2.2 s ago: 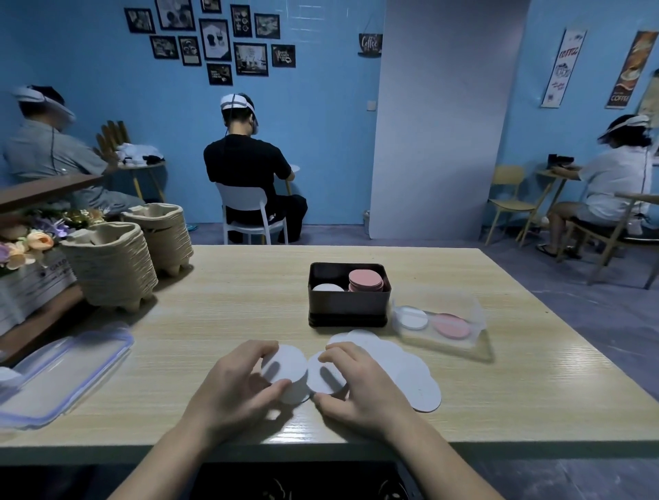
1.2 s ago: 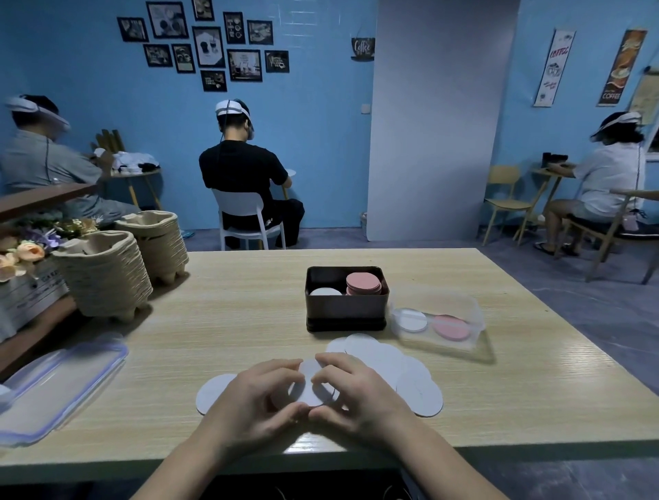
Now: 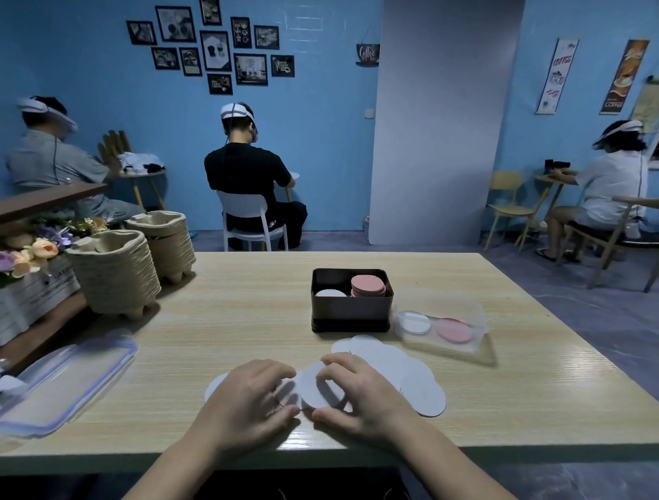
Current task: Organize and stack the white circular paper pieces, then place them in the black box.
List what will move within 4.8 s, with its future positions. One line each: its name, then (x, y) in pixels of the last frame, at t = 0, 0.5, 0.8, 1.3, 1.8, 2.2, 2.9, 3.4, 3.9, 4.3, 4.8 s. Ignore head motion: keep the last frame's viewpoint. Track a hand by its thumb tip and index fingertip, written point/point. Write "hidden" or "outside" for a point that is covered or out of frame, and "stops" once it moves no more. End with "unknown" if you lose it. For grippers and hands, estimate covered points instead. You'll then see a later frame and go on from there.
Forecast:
stack of white paper circles: (322, 386) (328, 378) (328, 380) (329, 379) (329, 377) (323, 376) (326, 377) (323, 376) (329, 320) (335, 270) (327, 284)
white paper circle: (287, 391) (293, 385) (290, 377) (292, 377) (290, 372) (310, 367) hidden hidden hidden hidden hidden
left hand: (299, 408)/(296, 375) (301, 400)/(294, 363) (291, 388)/(283, 352) (300, 400)/(286, 373) (294, 395)/(276, 386) (312, 400)/(305, 376) (312, 398)/(310, 379) (310, 398)/(308, 381) (319, 338)/(317, 318) (312, 291)/(317, 277) (302, 305)/(310, 294)
right hand: (314, 411)/(320, 382) (318, 402)/(326, 372) (318, 403)/(328, 375) (318, 402)/(330, 377) (320, 404)/(329, 379) (317, 401)/(316, 364) (319, 403)/(330, 381) (314, 400)/(328, 377) (324, 342)/(329, 316) (328, 283)/(333, 266) (322, 296)/(332, 282)

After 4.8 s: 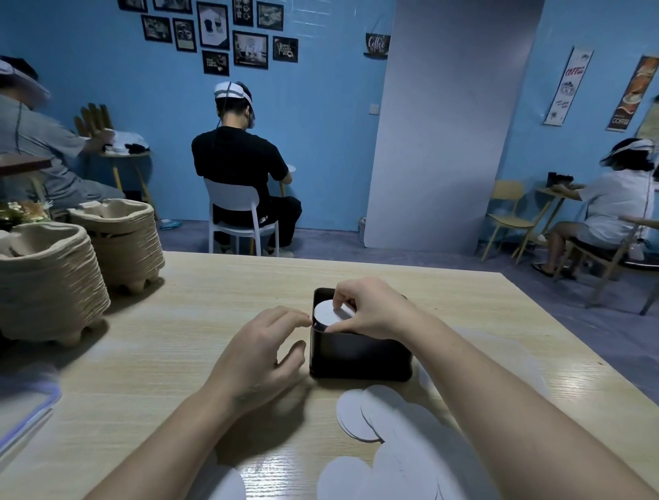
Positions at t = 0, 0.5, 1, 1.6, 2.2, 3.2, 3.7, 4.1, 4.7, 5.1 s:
stack of white paper circles: (221, 486) (221, 486) (221, 486) (282, 445) (315, 392) (310, 382) (313, 382) (316, 387) (320, 392) (345, 393)
white paper circle: outside outside outside outside (268, 429) hidden hidden hidden hidden hidden
left hand: (300, 346)/(311, 328) (262, 373)/(271, 365) outside/(199, 423) outside/(265, 413) (297, 427)/(291, 363) (303, 417)/(293, 395) (303, 413)/(299, 400) (304, 419)/(304, 393) (310, 425)/(310, 390) (306, 455)/(303, 396)
right hand: (325, 329)/(339, 309) (337, 313)/(349, 313) outside/(248, 486) (269, 499)/(276, 435) (313, 424)/(312, 381) (315, 409)/(326, 389) (314, 423)/(324, 387) (318, 421)/(325, 405) (318, 428)/(324, 402) (348, 429)/(351, 404)

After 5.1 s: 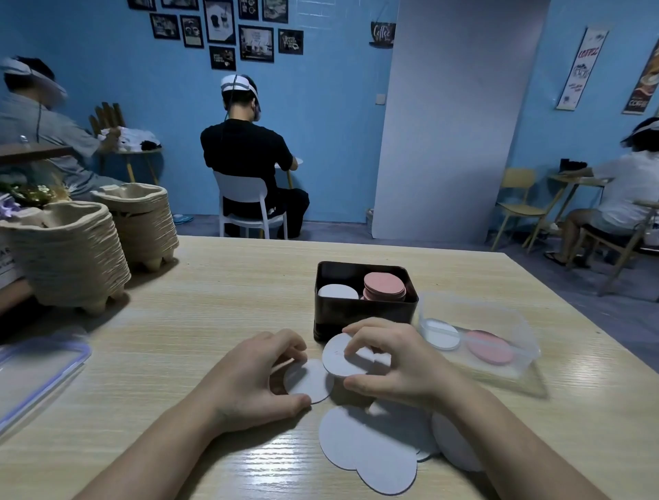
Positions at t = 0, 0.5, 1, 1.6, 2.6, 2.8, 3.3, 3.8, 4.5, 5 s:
stack of white paper circles: (347, 356) (354, 362) (349, 353) (349, 357) (421, 407) (424, 413) (427, 411) (415, 416) (419, 419) (395, 403)
white paper circle: (308, 380) (299, 362) (338, 352) hidden hidden hidden hidden hidden hidden hidden
white paper circle: hidden hidden hidden hidden (386, 461) (385, 458) (366, 416) (403, 412) hidden hidden
left hand: (309, 402)/(306, 353) (299, 381)/(294, 347) (344, 374)/(334, 351) (341, 382)/(335, 355) (376, 432)/(371, 396) outside/(385, 422) (374, 451)/(361, 396) (419, 454)/(398, 392) (406, 448)/(400, 393) (359, 466)/(357, 393)
right hand: (347, 379)/(349, 358) (353, 388)/(361, 369) (348, 377)/(359, 363) (347, 387)/(355, 359) (414, 440)/(420, 416) (417, 450)/(425, 423) (417, 446)/(426, 421) (412, 447)/(424, 430) (413, 458)/(425, 430) (384, 439)/(391, 404)

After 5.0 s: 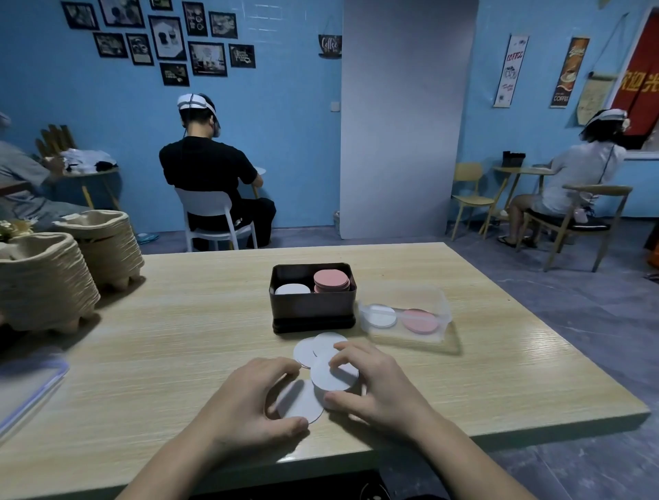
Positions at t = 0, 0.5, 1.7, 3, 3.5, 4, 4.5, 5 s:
stack of white paper circles: (335, 370) (334, 376) (328, 377) (309, 330) (297, 269) (288, 286) (293, 288) (293, 288)
white paper circle: (300, 401) (287, 387) hidden hidden hidden hidden hidden hidden
left hand: (306, 419)/(305, 367) (297, 402)/(285, 368) (318, 402)/(318, 360) (299, 346)/(297, 319) (277, 317)/(279, 290) (277, 324)/(280, 290) (287, 318)/(287, 301) (357, 386)/(356, 362)
right hand: (326, 398)/(332, 372) (325, 401)/(333, 376) (326, 404)/(330, 377) (309, 350)/(312, 323) (295, 282)/(300, 264) (284, 291)/(294, 278) (338, 304)/(342, 301) (387, 389)/(388, 371)

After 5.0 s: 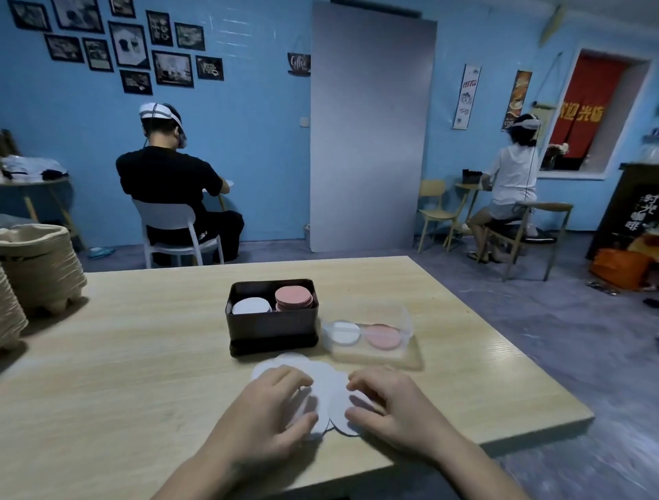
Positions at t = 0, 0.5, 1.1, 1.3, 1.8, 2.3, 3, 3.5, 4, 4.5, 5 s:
stack of white paper circles: (353, 412) (354, 409) (317, 396) (315, 398) (316, 395) (316, 391) (320, 393) (332, 387) (337, 385) (333, 391) (321, 385)
white paper circle: hidden hidden hidden hidden hidden hidden hidden (301, 412) (290, 404) (307, 388) hidden
left hand: (315, 411)/(314, 384) (293, 431)/(293, 391) (309, 428)/(301, 381) (304, 421)/(308, 379) (314, 425)/(315, 385) (322, 420)/(316, 380) (309, 419)/(303, 407) (306, 442)/(301, 387) (293, 426)/(282, 399) (309, 414)/(300, 382) (304, 406)/(304, 384)
right hand: (346, 411)/(348, 392) (346, 433)/(345, 385) (314, 425)/(318, 372) (318, 422)/(320, 372) (317, 421)/(324, 382) (321, 420)/(323, 386) (320, 424)/(332, 402) (326, 416)/(341, 397) (328, 413)/(345, 397) (324, 416)/(326, 383) (331, 408)/(341, 394)

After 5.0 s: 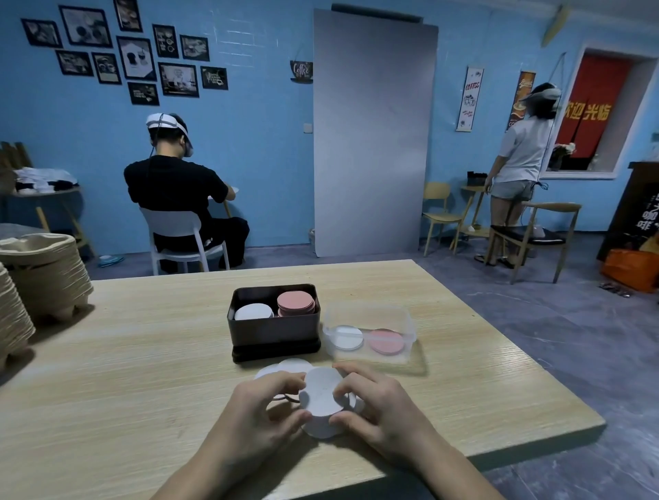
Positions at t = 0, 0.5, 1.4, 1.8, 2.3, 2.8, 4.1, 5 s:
stack of white paper circles: (323, 392) (330, 396) (356, 387) (355, 393) (354, 394) (320, 399) (329, 404) (356, 391)
white paper circle: hidden hidden (321, 415) (322, 413) (309, 390) hidden hidden hidden
left hand: (306, 414)/(306, 391) (314, 412)/(320, 403) (315, 412)/(314, 389) (324, 435)/(316, 392) (311, 416)/(300, 380) (318, 427)/(309, 390) (321, 423)/(314, 417) (321, 428)/(306, 392)
right hand: (333, 415)/(343, 401) (327, 428)/(334, 398) (346, 413)/(357, 392) (346, 417)/(358, 395) (344, 420)/(354, 389) (321, 429)/(330, 406) (324, 439)/(333, 414) (350, 417)/(361, 397)

